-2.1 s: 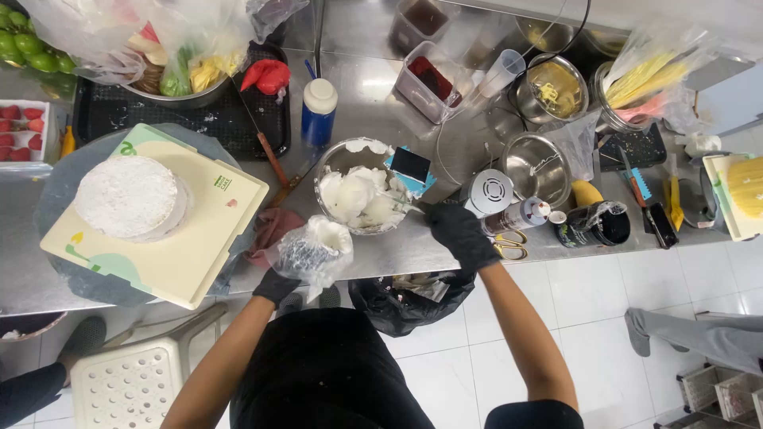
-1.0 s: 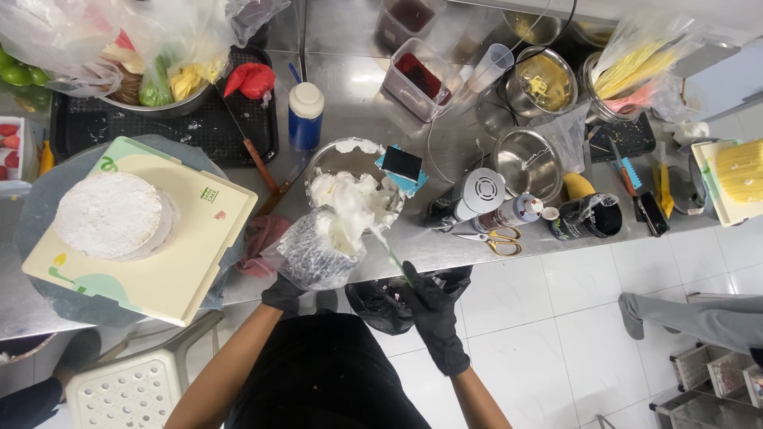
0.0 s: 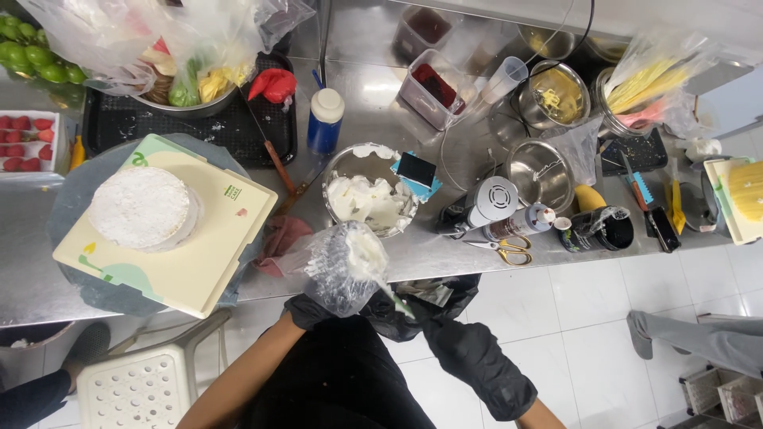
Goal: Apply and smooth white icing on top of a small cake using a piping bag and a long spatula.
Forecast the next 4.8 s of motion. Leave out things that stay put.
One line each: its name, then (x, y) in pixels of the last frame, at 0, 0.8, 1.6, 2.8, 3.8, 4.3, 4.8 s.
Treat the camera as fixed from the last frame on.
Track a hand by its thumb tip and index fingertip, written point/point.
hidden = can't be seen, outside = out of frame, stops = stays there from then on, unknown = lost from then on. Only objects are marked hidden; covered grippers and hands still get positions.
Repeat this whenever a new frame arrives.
clear piping bag of white icing: (342, 267) (332, 251) (351, 256) (338, 248) (331, 253) (351, 276) (366, 256)
pale green-handled spatula: (391, 294) (393, 236) (434, 233) (434, 289) hidden hidden hidden
left hand: (369, 274)/(368, 243) (346, 282)/(340, 249) (335, 290)/(331, 256) (347, 246)/(347, 218) (329, 244)/(334, 233) (344, 307)/(341, 276) (338, 275)/(348, 255)
right hand: (439, 332)/(421, 306) (414, 247)/(411, 242) (458, 255)/(458, 247) (498, 340)/(482, 313) (411, 245)/(391, 244) (431, 236)/(426, 241) (376, 272)/(377, 240)

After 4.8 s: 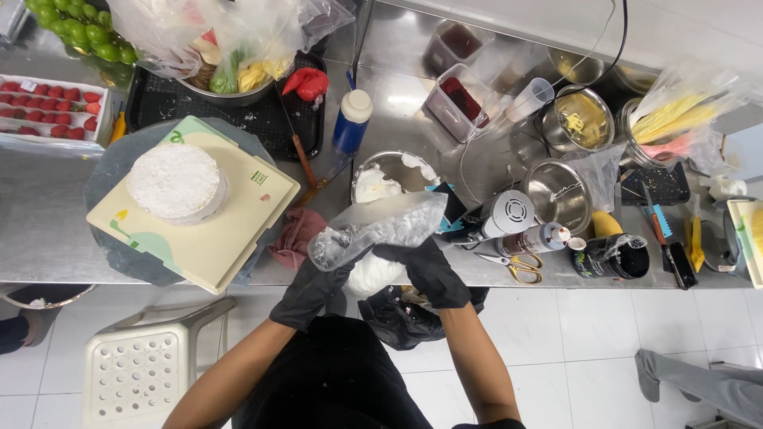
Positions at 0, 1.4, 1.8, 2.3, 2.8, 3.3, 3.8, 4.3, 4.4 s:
clear piping bag of white icing: (376, 244) (433, 160) (430, 159) (460, 148) (356, 231) (318, 276) (355, 258) (335, 242) (327, 239)
small round white cake: (178, 182) (178, 182) (178, 182) (178, 182) (187, 180) (162, 171) (196, 190) (210, 196) (208, 195)
square pale yellow cake board: (193, 205) (193, 205) (193, 205) (193, 205) (191, 208) (144, 194) (178, 209) (193, 213) (191, 209)
round grey-covered cake turntable: (185, 203) (185, 203) (185, 203) (185, 203) (183, 202) (149, 190) (187, 201) (196, 214) (194, 212)
left hand: (345, 261)/(357, 242) (313, 295)/(322, 287) (294, 312)/(298, 305) (251, 288)/(249, 267) (230, 320)/(233, 294) (280, 316)/(275, 238) (146, 299)/(157, 300) (138, 287)/(154, 293) (126, 288)/(143, 283)
right hand: (384, 260)/(388, 229) (440, 139)/(434, 141) (433, 135)/(431, 138) (511, 134)/(480, 124) (403, 186)/(389, 207) (338, 282)/(329, 277) (400, 241)/(379, 232) (381, 217)/(363, 205) (374, 215)/(359, 207)

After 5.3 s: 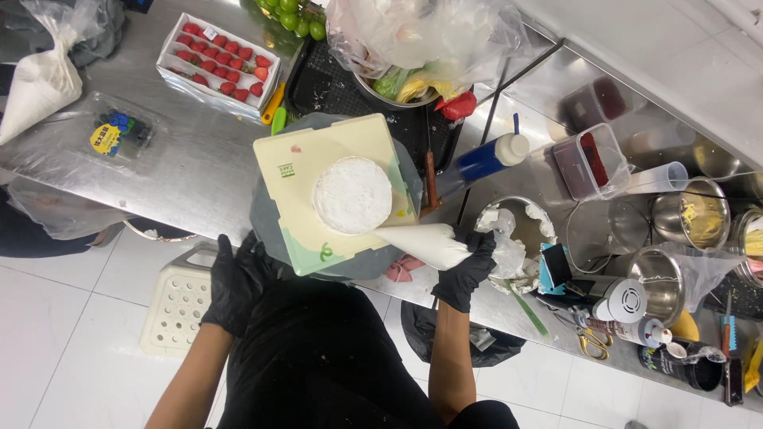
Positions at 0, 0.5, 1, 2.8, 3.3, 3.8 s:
small round white cake: (353, 195) (347, 194) (349, 184) (347, 192) (344, 194) (339, 184)
left hand: (222, 234)/(264, 231) (200, 222)/(260, 209) (209, 220)/(267, 212) (317, 276)/(312, 259) (271, 233)/(299, 233) (249, 234)/(293, 242)
right hand: (491, 237)/(479, 232) (490, 233)/(476, 244) (491, 226)/(477, 235) (492, 250)/(475, 239) (489, 237)/(464, 235) (492, 225)/(486, 214)

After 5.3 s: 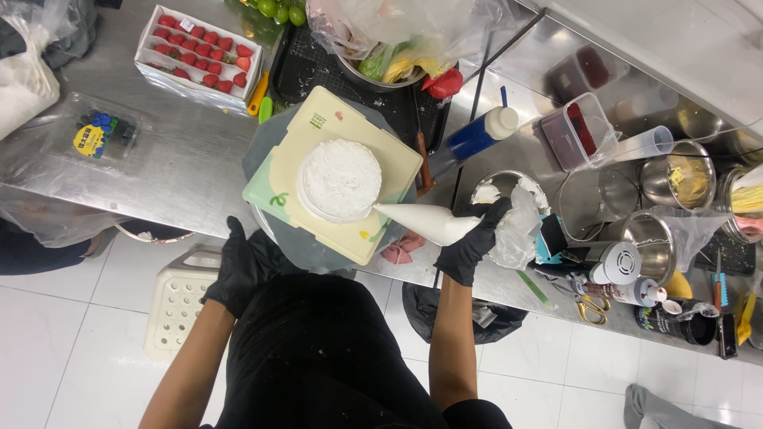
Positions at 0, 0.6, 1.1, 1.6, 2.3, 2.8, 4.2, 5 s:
clear piping bag of white icing: (439, 223) (437, 239) (419, 225) (427, 218) (435, 225) (449, 230) (493, 262) (439, 262)
small round white cake: (340, 180) (331, 182) (330, 182) (333, 173) (341, 185) (329, 184) (374, 198) (364, 200)
square pale yellow cake board: (334, 176) (327, 178) (331, 184) (326, 194) (318, 185) (321, 177) (365, 188) (360, 193)
round grey-covered cake turntable: (330, 187) (324, 189) (325, 186) (326, 189) (320, 194) (319, 189) (358, 199) (355, 206)
left hand: (231, 218)/(286, 222) (316, 267)/(307, 242) (249, 226)/(281, 225) (236, 225)/(274, 226) (208, 216)/(260, 211) (210, 214)/(270, 215) (335, 260)/(341, 254) (299, 246)/(317, 243)
right hand: (503, 206)/(489, 202) (481, 225)/(470, 209) (475, 205)/(456, 203) (486, 193)/(463, 194) (483, 208)/(482, 205) (510, 208)/(493, 199) (537, 253)/(526, 238) (498, 250)/(468, 264)

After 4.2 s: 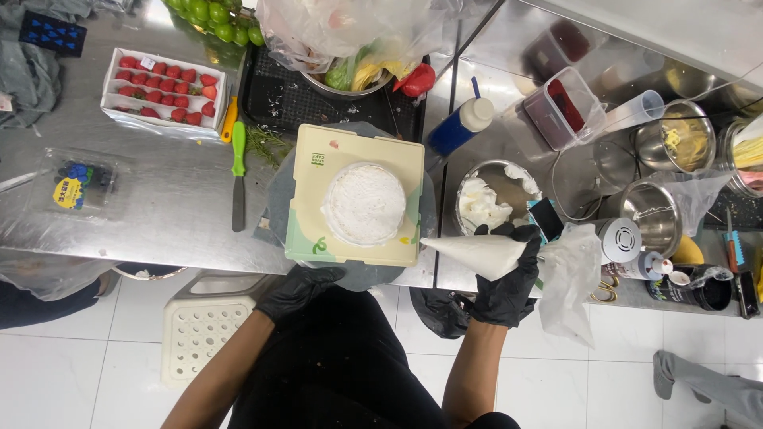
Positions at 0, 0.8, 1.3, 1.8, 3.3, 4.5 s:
clear piping bag of white icing: (491, 255) (438, 261) (440, 255) (448, 245) (474, 231) (467, 215)
square pale yellow cake board: (355, 195) (351, 201) (356, 209) (350, 218) (348, 200) (354, 206)
left hand: (334, 272)/(339, 264) (296, 262)/(314, 256) (234, 237)/(279, 234) (220, 229)/(271, 219) (324, 275)/(327, 261) (269, 244)/(303, 248)
right hand: (535, 241)/(522, 227) (494, 242)/(467, 260) (497, 234)/(475, 253) (503, 220)/(486, 234) (489, 210)/(483, 203) (442, 227)/(475, 213)

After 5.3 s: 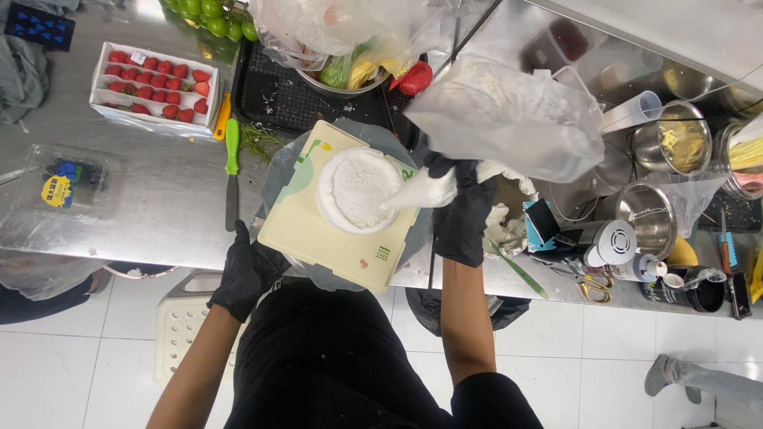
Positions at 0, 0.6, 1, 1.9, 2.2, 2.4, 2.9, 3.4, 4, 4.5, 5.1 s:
clear piping bag of white icing: (444, 179) (414, 139) (522, 174) (469, 129) (544, 166) (473, 153) (430, 101) (492, 59) (420, 46) (416, 61) (416, 61)
square pale yellow cake board: (341, 207) (337, 205) (335, 207) (339, 201) (339, 205) (341, 206) (338, 197) (344, 195) (347, 186) stops
long wooden-handled metal spatula: (391, 117) (391, 117) (391, 117) (391, 117) (391, 117) (391, 117) (391, 117) (391, 117) (391, 117) (391, 117) (460, 179)
left hand: (239, 224)/(282, 230) (242, 230)/(284, 237) (260, 237)/(295, 240) (300, 252)/(302, 237) (266, 233)/(297, 232) (248, 231)/(292, 242) (261, 243)/(305, 249) (252, 237)/(296, 242) (246, 239)/(290, 243) (262, 232)/(296, 253) (231, 213)/(281, 216)
right hand: (476, 158)/(461, 151) (423, 133)/(415, 135) (527, 163)/(529, 138) (454, 134)/(452, 118) (542, 171)/(590, 108) (487, 147)/(478, 119) (408, 122)/(397, 132) (484, 55)/(498, 19) (411, 78)/(427, 70) (396, 114)/(397, 116) (468, 202)/(463, 196)

